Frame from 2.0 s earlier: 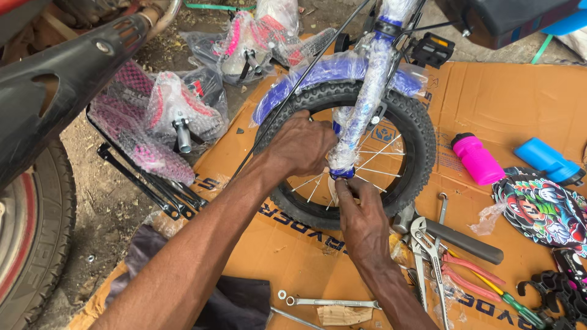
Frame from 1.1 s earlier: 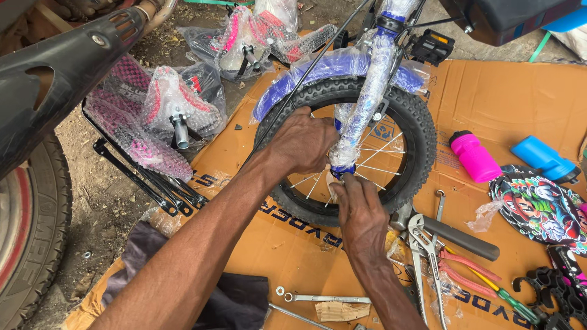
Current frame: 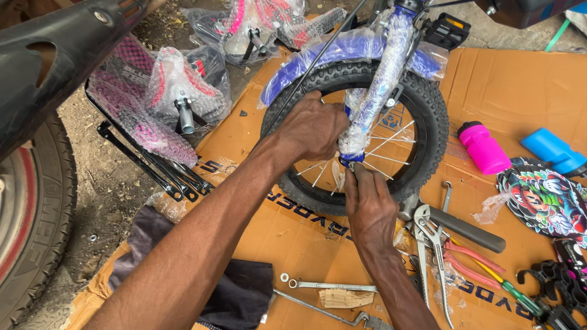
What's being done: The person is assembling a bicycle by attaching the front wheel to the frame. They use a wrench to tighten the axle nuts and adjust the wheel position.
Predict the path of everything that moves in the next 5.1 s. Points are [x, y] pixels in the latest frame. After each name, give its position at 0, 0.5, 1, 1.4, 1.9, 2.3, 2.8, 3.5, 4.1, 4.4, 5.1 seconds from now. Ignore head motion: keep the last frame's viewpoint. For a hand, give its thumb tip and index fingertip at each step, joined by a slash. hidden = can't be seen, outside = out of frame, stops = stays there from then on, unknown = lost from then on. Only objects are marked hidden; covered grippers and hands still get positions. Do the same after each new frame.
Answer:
blue child's bicycle with front wheel: [383, 78] [383, 78] [385, 75] [389, 74] [393, 70] [392, 73] [392, 70] [385, 75] stops
right hand: [351, 177]/[356, 165] [349, 176]/[356, 165] [357, 162]/[358, 190] [334, 189]/[358, 179] [334, 190]/[355, 185] [342, 187]/[360, 182] [344, 184]/[361, 182] [351, 174]/[363, 181] [349, 171]/[362, 179] [357, 171]/[365, 178] [355, 180]/[365, 182]

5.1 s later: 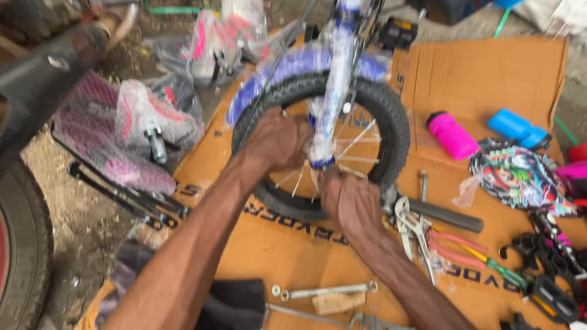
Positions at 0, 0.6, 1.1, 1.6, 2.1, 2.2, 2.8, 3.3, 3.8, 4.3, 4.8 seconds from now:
blue child's bicycle with front wheel: [338, 84] [337, 85] [335, 85] [321, 80] [327, 83] [327, 86] [325, 87] [330, 82] [331, 72] [333, 82] [329, 77]
long offset ring spanner: [424, 193] [424, 193] [424, 193] [424, 193] [424, 193] [431, 197] [551, 201] [390, 177] [383, 176] [378, 123] [365, 178]
left hand: [297, 155]/[297, 145] [296, 153]/[297, 142] [284, 117]/[291, 96] [298, 69]/[304, 36] [293, 94]/[303, 36] [296, 96]/[310, 43] [296, 101]/[300, 55] [299, 103]/[294, 59] [306, 96]/[293, 73] [307, 96]/[294, 74] [303, 96]/[290, 80]
right hand: [325, 187]/[336, 187] [326, 180]/[334, 183] [379, 181]/[410, 170] [365, 181]/[384, 165] [392, 188]/[398, 170] [428, 187]/[431, 182] [512, 200]/[504, 196] [360, 187]/[352, 181] [361, 189]/[350, 169] [389, 116]/[381, 112] [427, 175]/[466, 169]

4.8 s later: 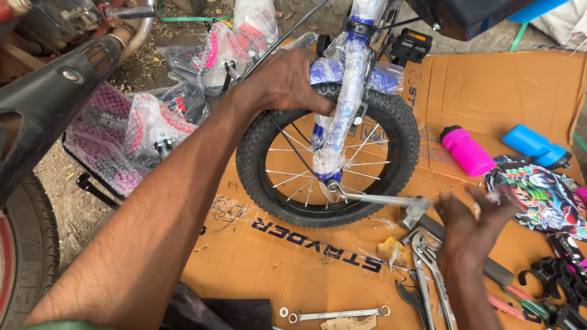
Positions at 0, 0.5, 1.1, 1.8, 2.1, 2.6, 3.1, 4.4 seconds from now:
blue child's bicycle with front wheel: [349, 97] [350, 106] [354, 108] [350, 111] [356, 106] [349, 105] [358, 99] [373, 110]
long offset ring spanner: [381, 199] [281, 225] [389, 136] [271, 223] [367, 146] [289, 242] [269, 209] [359, 151]
left hand: [322, 115]/[308, 98] [327, 119]/[310, 88] [332, 110]/[310, 72] [316, 86]/[309, 94] [314, 82]/[314, 99] [317, 79]/[304, 88] [314, 85]/[289, 72] [324, 130]/[311, 92]
right hand: [446, 198]/[487, 194] [298, 217]/[292, 223] [341, 196]/[348, 171] [286, 247]/[289, 242] [356, 192]/[362, 163] [299, 248]/[291, 235] [282, 187]/[293, 170] [366, 183]/[358, 166]

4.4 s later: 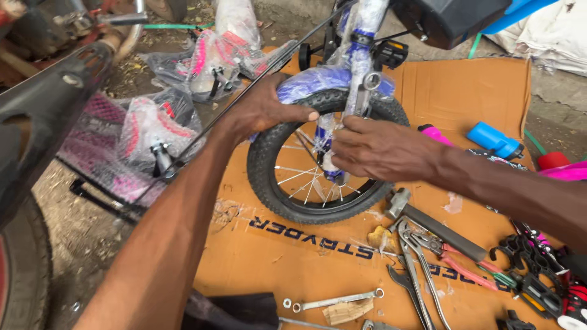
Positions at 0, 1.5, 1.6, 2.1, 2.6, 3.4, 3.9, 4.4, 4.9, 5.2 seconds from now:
blue child's bicycle with front wheel: [356, 99] [362, 91] [346, 98] [353, 99] [350, 95] [338, 103] [332, 105] [332, 103] [331, 102] [325, 98]
long offset ring spanner: [358, 124] [412, 220] [376, 241] [403, 125] [396, 171] [345, 253] [336, 254] [338, 249] [360, 180] [386, 188]
left hand: [314, 118]/[297, 85] [311, 109]/[311, 103] [296, 111]/[306, 118] [333, 64]/[333, 74] [308, 130]/[308, 102] [305, 136]/[313, 132] [313, 132]/[318, 125] [318, 134]/[319, 129] [314, 129]/[314, 125] [311, 129]/[311, 122]
right hand: [354, 164]/[346, 150] [400, 195]/[394, 193] [357, 222]/[352, 217] [411, 91]/[393, 91] [402, 129]/[394, 142] [349, 215]/[334, 212] [340, 220]/[340, 209] [329, 286]/[335, 247] [359, 199]/[355, 182] [389, 197]/[384, 185]

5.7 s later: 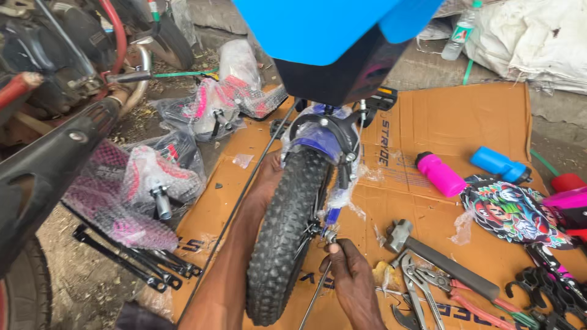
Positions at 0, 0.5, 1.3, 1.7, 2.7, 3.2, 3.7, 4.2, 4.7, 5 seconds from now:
blue child's bicycle with front wheel: [317, 138] [315, 133] [328, 131] [333, 141] [327, 132] [322, 133] [328, 137] stops
long offset ring spanner: [319, 287] [319, 271] [354, 282] [359, 274] [330, 287] [335, 292] [345, 295] [351, 288] [330, 289] [346, 276]
left hand: [302, 163]/[303, 160] [303, 163]/[308, 163] [295, 164]/[302, 144] [298, 169]/[303, 154] [297, 167]/[308, 158] [306, 166]/[311, 162] [303, 164]/[308, 158] [300, 168]/[305, 157] [304, 169]/[312, 167] [304, 163]/[313, 156]
right hand: [337, 243]/[328, 250] [343, 236]/[328, 237] [345, 269]/[348, 258] [369, 238]/[366, 234] [344, 241]/[325, 247] [348, 245]/[333, 256] [357, 246]/[342, 257] [371, 237]/[356, 251] [343, 243]/[325, 250] [343, 241]/[347, 244]

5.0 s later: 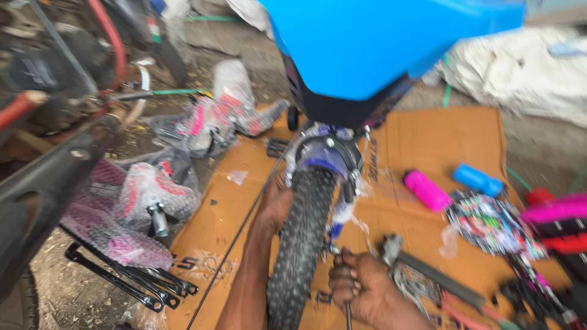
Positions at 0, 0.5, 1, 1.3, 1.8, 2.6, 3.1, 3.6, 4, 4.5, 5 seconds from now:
blue child's bicycle with front wheel: [325, 158] [333, 160] [329, 158] [331, 160] [326, 152] [324, 157] [328, 166] [333, 162] [335, 165] [334, 158] [333, 159]
long offset ring spanner: [346, 293] [358, 297] [369, 299] [369, 299] [369, 299] [369, 299] [369, 299] [369, 299] [369, 299] [371, 291] [351, 311]
hammer with dark handle: [429, 272] [429, 272] [429, 272] [429, 272] [446, 272] [425, 276] [404, 271] [412, 294] [427, 297] stops
left hand: [301, 183]/[309, 177] [293, 190]/[297, 165] [304, 136]/[317, 143] [304, 142]/[312, 143] [287, 177]/[291, 159] [300, 188]/[306, 177] [297, 206]/[296, 173] [288, 149]/[306, 144] [307, 135]/[319, 147] [304, 200]/[305, 172] [302, 196]/[305, 191]
right hand: [339, 259]/[344, 262] [364, 240]/[366, 235] [362, 149]/[348, 150] [363, 156]/[351, 152] [395, 225]/[404, 207] [409, 281]/[411, 264] [392, 284]/[407, 270] [398, 228]/[388, 231] [366, 145]/[348, 146] [360, 272]/[363, 265] [358, 270]/[342, 274]

